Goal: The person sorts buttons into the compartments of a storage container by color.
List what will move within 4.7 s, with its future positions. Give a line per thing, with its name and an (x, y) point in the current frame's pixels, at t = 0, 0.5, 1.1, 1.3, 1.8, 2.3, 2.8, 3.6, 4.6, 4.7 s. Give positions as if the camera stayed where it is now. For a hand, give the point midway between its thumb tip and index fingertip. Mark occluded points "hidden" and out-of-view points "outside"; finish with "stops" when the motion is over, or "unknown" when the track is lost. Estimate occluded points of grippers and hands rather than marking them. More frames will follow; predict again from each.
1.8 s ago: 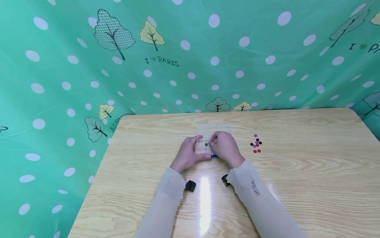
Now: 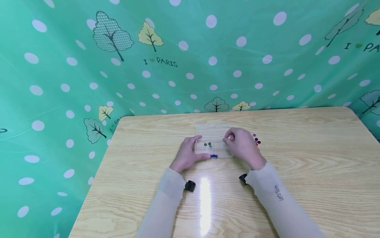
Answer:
right hand: (223, 140) (230, 141) (240, 142) (243, 143) (250, 143) (258, 144) stops

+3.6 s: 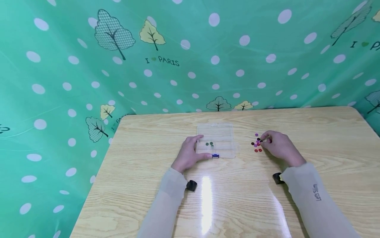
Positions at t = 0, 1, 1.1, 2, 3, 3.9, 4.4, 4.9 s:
dark brown button: (261, 141) (261, 141) (261, 141) (258, 139) (245, 137) (230, 142) (224, 144) (218, 146)
right hand: (260, 142) (262, 144) (262, 144) (259, 141) (245, 140) (229, 143) (223, 146) (217, 148)

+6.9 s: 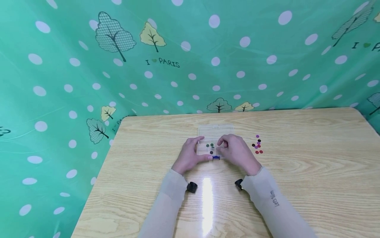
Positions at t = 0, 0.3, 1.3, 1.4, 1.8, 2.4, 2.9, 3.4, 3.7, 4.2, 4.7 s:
right hand: (217, 148) (221, 147) (237, 141) (241, 140) (249, 138) (259, 138) (260, 141) stops

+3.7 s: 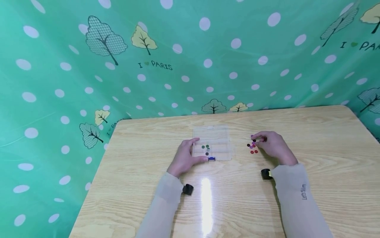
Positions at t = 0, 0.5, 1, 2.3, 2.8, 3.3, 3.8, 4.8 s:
dark brown button: (254, 140) (255, 140) (257, 140) (255, 138) (252, 138) (246, 138) (238, 139) (219, 144)
right hand: (254, 141) (254, 142) (255, 143) (253, 141) (250, 141) (245, 141) (237, 141) (217, 147)

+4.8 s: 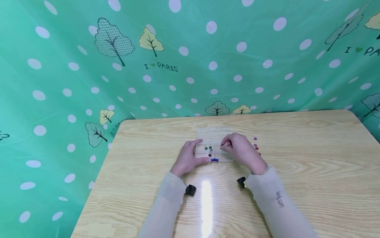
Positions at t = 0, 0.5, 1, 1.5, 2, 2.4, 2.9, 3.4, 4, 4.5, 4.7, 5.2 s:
dark brown button: (222, 145) (212, 149) (207, 151) (206, 152) (208, 157) stops
right hand: (220, 148) (211, 152) (205, 153) (204, 154) (205, 151) (211, 149) (225, 147) (239, 146) (246, 147) (249, 148) stops

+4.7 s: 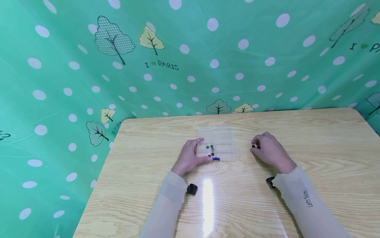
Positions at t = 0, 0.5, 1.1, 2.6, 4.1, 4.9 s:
dark brown button: (253, 146) (253, 145) (253, 146) (248, 146) (230, 149) (218, 151)
right hand: (251, 147) (252, 147) (253, 149) (248, 149) (229, 151) (217, 154)

